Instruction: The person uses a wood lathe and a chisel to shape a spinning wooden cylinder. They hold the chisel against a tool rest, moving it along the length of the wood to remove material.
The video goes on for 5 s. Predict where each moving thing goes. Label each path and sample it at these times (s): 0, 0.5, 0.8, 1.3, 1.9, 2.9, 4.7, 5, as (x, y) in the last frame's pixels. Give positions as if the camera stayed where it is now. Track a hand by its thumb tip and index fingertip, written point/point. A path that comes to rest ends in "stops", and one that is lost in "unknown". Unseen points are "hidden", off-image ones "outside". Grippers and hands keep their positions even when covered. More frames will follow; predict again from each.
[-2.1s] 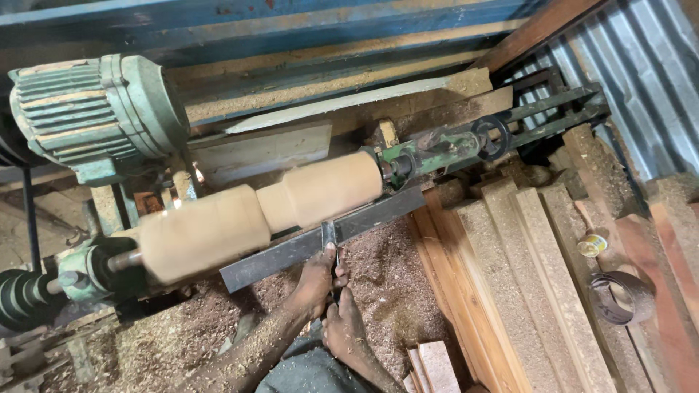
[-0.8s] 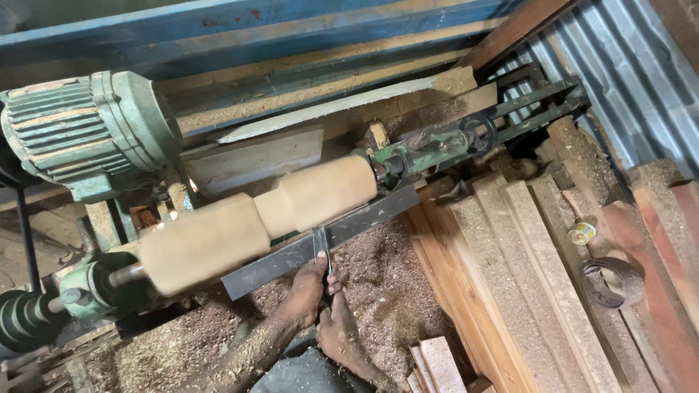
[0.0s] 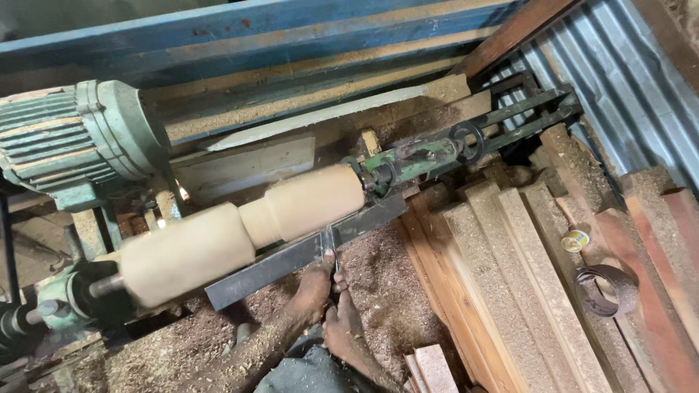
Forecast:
metal turning chisel: (331, 267) (320, 275) (309, 283) (309, 282) (329, 269) (350, 256) (387, 236) (389, 260)
left hand: (328, 254)/(342, 260) (315, 260)/(329, 268) (304, 268)/(321, 274) (305, 268)/(321, 275) (326, 254)/(342, 258) (349, 241)/(362, 248) (393, 238)/(401, 243) (402, 258)/(400, 260)
right hand: (331, 310)/(340, 282) (319, 317)/(327, 293) (308, 324)/(317, 294) (311, 324)/(321, 295) (328, 312)/(337, 290) (351, 299)/(356, 275) (431, 248)/(425, 243) (496, 127)/(498, 113)

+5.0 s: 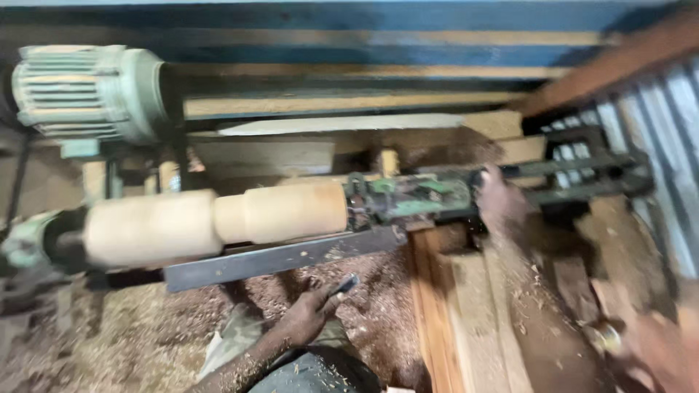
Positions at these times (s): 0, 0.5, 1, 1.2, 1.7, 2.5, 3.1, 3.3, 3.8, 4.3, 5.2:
metal turning chisel: (328, 296) (333, 280) (331, 280) (324, 279) (313, 285) (299, 285) (288, 289) (282, 292) (271, 295) (330, 284) (350, 272)
left hand: (339, 297)/(341, 299) (330, 267)/(339, 273) (332, 261)/(336, 269) (327, 263)/(329, 268) (315, 266)/(320, 274) (300, 266)/(307, 269) (292, 272)/(304, 279) (285, 270)/(292, 282) (278, 271)/(284, 280) (337, 260)/(337, 275) (337, 252)/(348, 254)
right hand: (483, 184)/(489, 169) (356, 312)/(363, 293) (349, 306)/(346, 288) (338, 306)/(337, 293) (326, 313)/(328, 301) (306, 316)/(314, 301) (282, 331)/(299, 312) (286, 326)/(290, 312) (268, 336)/(284, 319) (341, 315)/(343, 300) (368, 296)/(373, 283)

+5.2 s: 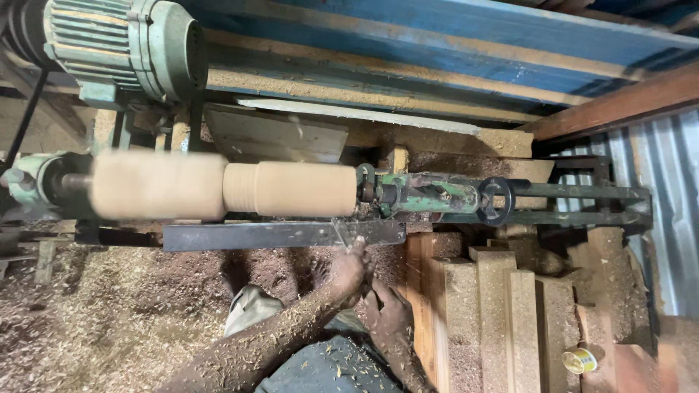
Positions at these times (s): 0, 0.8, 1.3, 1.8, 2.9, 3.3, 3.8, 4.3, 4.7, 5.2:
metal turning chisel: (358, 263) (342, 266) (332, 265) (325, 265) (294, 267) (304, 264) (283, 265) (280, 268) (317, 269) (344, 268)
left hand: (348, 241)/(359, 245) (343, 245)/(348, 257) (337, 250)/(344, 259) (329, 255)/(336, 260) (292, 242)/(305, 253) (302, 243)/(314, 249) (286, 238)/(295, 253) (283, 243)/(291, 256) (320, 246)/(328, 260) (352, 244)/(363, 253)
right hand: (372, 290)/(378, 279) (342, 297)/(350, 299) (342, 297)/(346, 285) (331, 295)/(341, 282) (301, 297)/(312, 286) (304, 291)/(316, 276) (284, 299)/(299, 281) (291, 298)/(296, 287) (325, 301)/(332, 289) (355, 298)/(361, 287)

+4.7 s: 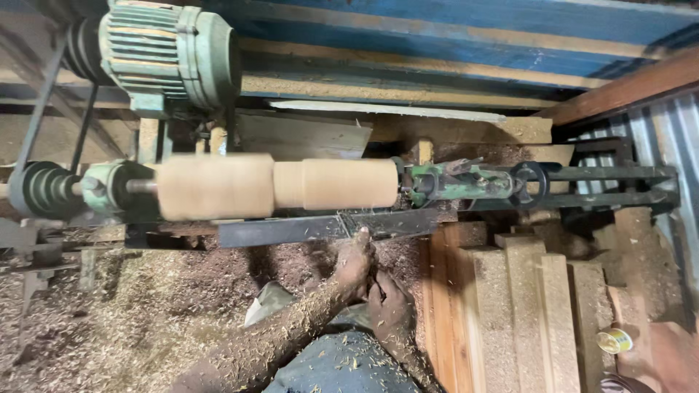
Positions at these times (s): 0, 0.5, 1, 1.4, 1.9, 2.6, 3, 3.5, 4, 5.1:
metal turning chisel: (362, 257) (384, 255) (375, 253) (366, 255) (356, 256) (346, 256) (340, 258) (327, 259) (313, 264) (306, 255)
left hand: (361, 236)/(370, 248) (388, 233)/(400, 241) (376, 234)/(383, 242) (367, 236)/(373, 244) (358, 234)/(368, 247) (344, 238)/(354, 248) (339, 237)/(347, 248) (328, 239)/(339, 250) (318, 245)/(329, 257) (304, 237)/(310, 252)
right hand: (375, 286)/(379, 275) (401, 282)/(404, 272) (392, 279)/(393, 280) (385, 274)/(382, 276) (363, 288)/(365, 283) (361, 281)/(363, 275) (351, 287)/(354, 276) (334, 287)/(332, 283) (304, 301)/(320, 287) (288, 294)/(299, 278)

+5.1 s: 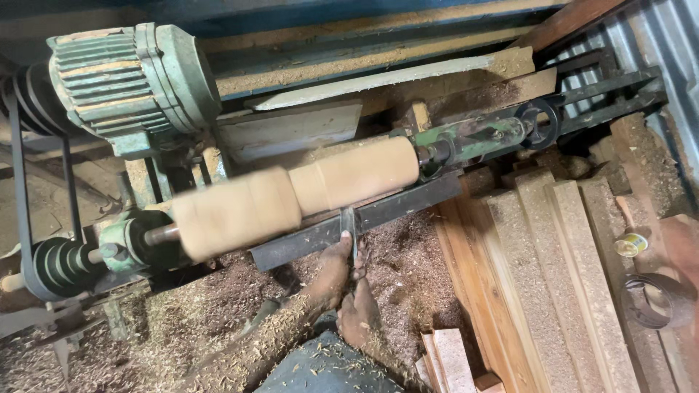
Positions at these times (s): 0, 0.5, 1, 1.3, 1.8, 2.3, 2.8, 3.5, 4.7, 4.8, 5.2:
metal turning chisel: (353, 253) (364, 247) (375, 241) (382, 238) (395, 233) (403, 229) (417, 225) (433, 221) (451, 218) (447, 220) (435, 222)
left hand: (347, 237)/(359, 250) (358, 231)/(372, 246) (371, 226)/(382, 238) (381, 227)/(390, 234) (393, 217)/(406, 227) (403, 213)/(419, 223) (417, 208)/(431, 218) (432, 206)/(445, 214) (436, 208)/(452, 206) (433, 210)/(447, 212) (429, 208)/(433, 213)
right hand: (346, 296)/(350, 277) (361, 289)/(366, 266) (373, 276)/(370, 271) (380, 280)/(383, 267) (391, 274)/(391, 258) (400, 269)/(403, 252) (411, 266)/(413, 247) (431, 260)/(429, 238) (471, 240)/(465, 230) (468, 247)/(461, 239) (457, 246)/(457, 234)

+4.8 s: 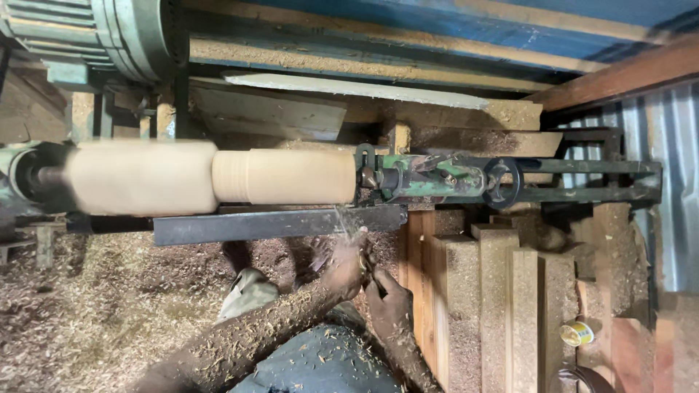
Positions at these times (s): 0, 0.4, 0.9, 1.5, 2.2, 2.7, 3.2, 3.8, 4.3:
metal turning chisel: (360, 250) (354, 249) (336, 249) (346, 250) (338, 252) (331, 251) (324, 252) (315, 249) (305, 248)
left hand: (351, 236)/(361, 243) (353, 233)/(357, 239) (337, 229)/(340, 240) (347, 232)/(349, 241) (341, 231)/(346, 246) (327, 232)/(337, 245) (329, 238)/(329, 243) (322, 232)/(324, 240) (316, 239)/(315, 243)
right hand: (371, 284)/(370, 274) (366, 280)/(372, 267) (345, 281)/(345, 270) (360, 282)/(360, 270) (350, 281)/(350, 270) (336, 281)/(341, 265) (327, 277)/(327, 272) (318, 282)/(318, 269) (307, 281)/(304, 276)

